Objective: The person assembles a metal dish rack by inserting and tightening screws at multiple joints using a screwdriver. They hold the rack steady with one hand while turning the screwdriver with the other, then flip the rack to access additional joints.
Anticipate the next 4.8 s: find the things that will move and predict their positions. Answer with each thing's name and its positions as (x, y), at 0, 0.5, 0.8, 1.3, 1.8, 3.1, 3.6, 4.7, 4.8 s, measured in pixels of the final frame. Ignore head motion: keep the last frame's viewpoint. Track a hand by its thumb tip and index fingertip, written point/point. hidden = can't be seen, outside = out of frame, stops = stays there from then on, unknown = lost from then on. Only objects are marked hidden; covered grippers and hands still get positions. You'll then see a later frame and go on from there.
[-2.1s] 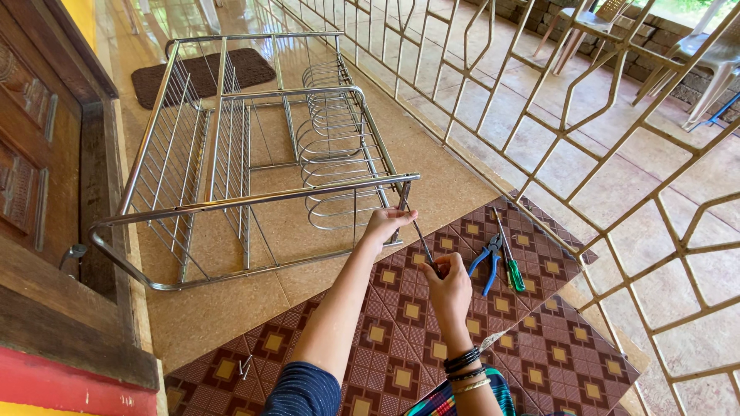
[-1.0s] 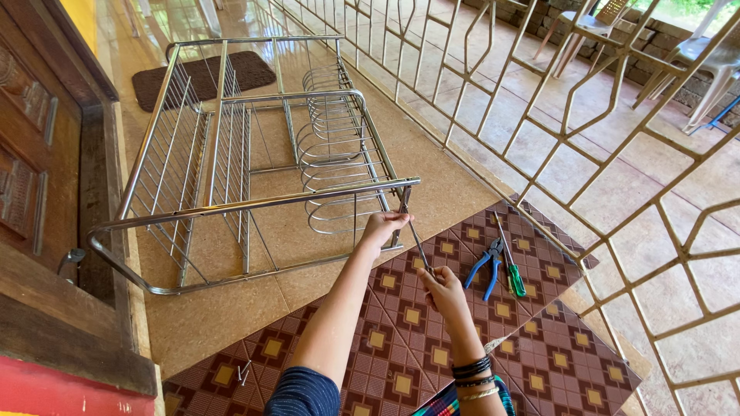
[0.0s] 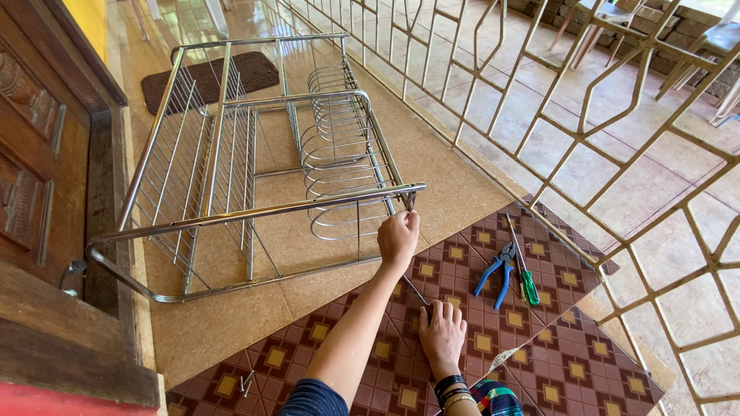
left hand: (414, 213)/(415, 227) (409, 212)/(420, 217) (413, 211)/(417, 225) (414, 209)/(416, 220) (415, 209)/(415, 219) (409, 211)/(415, 211) (409, 213)/(417, 213) stops

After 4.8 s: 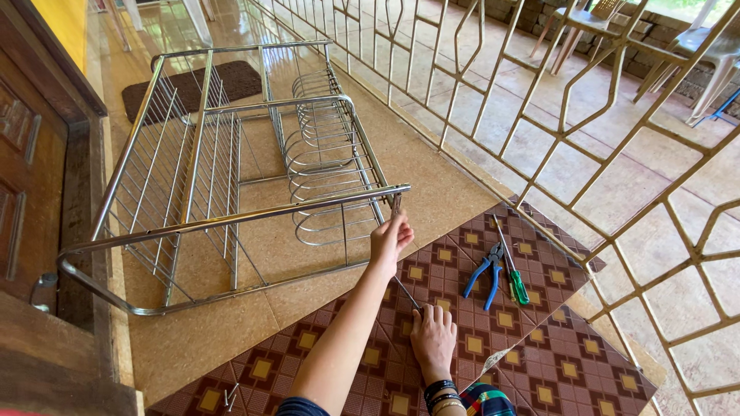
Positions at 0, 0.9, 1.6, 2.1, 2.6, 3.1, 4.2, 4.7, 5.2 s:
small silver screw: (398, 211) (394, 211) (399, 221) (353, 292) (260, 355) (241, 375) hidden hidden hidden
left hand: (399, 215)/(406, 221) (400, 213)/(399, 221) (399, 223)/(406, 230) (354, 294)/(350, 291) (259, 354)/(257, 350) (237, 375)/(235, 368) (393, 249)/(397, 249) (397, 252)/(401, 252) (400, 252)/(401, 254)
right hand: (417, 311)/(425, 311) (415, 309)/(425, 307) (417, 310)/(425, 309) (417, 308)/(426, 309) (416, 309)/(429, 306) (418, 307)/(430, 302) (421, 308)/(433, 304) (417, 302)/(429, 298) (414, 299)/(426, 296)

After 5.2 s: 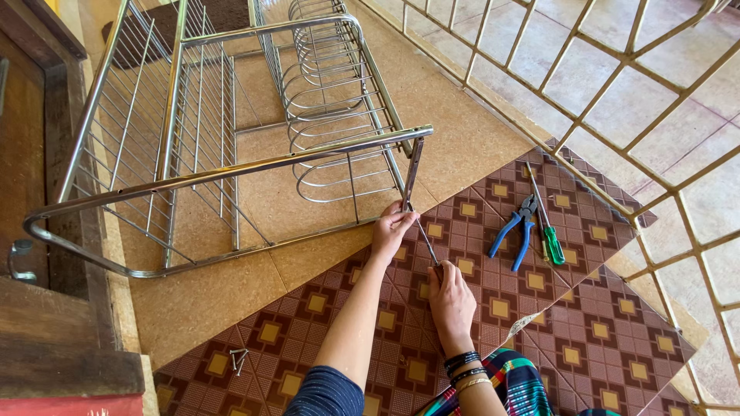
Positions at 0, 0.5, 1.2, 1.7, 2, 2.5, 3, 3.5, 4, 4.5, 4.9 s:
right hand: (432, 269)/(445, 264) (431, 271)/(436, 272) (436, 268)/(432, 274) (448, 268)/(432, 278) (447, 270)/(430, 280) (438, 276)/(452, 277) (436, 273)/(443, 277) (434, 276)/(437, 279) (442, 273)/(428, 283) (444, 275)/(428, 285) (432, 278)/(434, 278)

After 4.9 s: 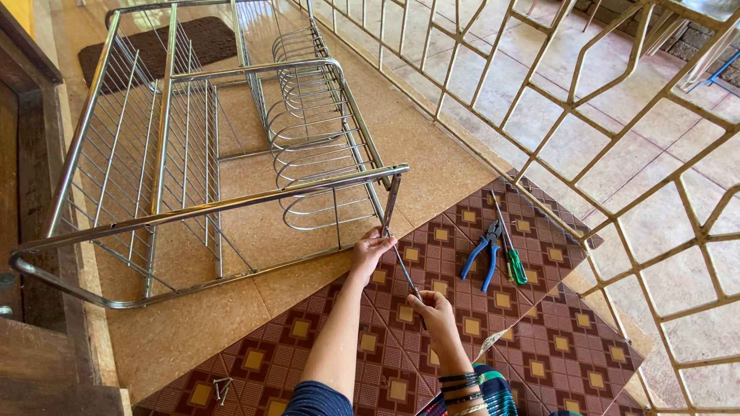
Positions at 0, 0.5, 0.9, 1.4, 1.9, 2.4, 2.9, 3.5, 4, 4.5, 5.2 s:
right hand: (412, 293)/(414, 293) (420, 293)/(415, 294) (423, 293)/(411, 303) (424, 297)/(410, 304) (426, 300)/(410, 309) (425, 297)/(431, 300) (422, 298)/(424, 297) (426, 293)/(415, 303) (426, 292)/(416, 302) (418, 298)/(411, 299) (425, 300)/(411, 308)

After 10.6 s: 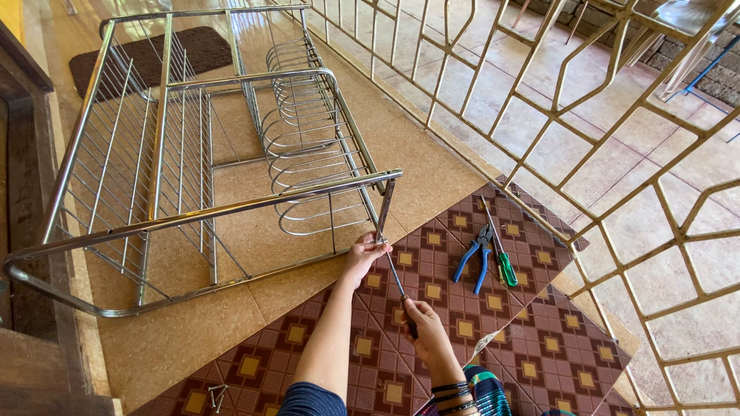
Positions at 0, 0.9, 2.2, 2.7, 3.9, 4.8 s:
right hand: (409, 301)/(404, 306) (411, 301)/(407, 308) (409, 305)/(409, 303) (408, 300)/(403, 306) (412, 295)/(404, 304) (407, 299)/(415, 291)

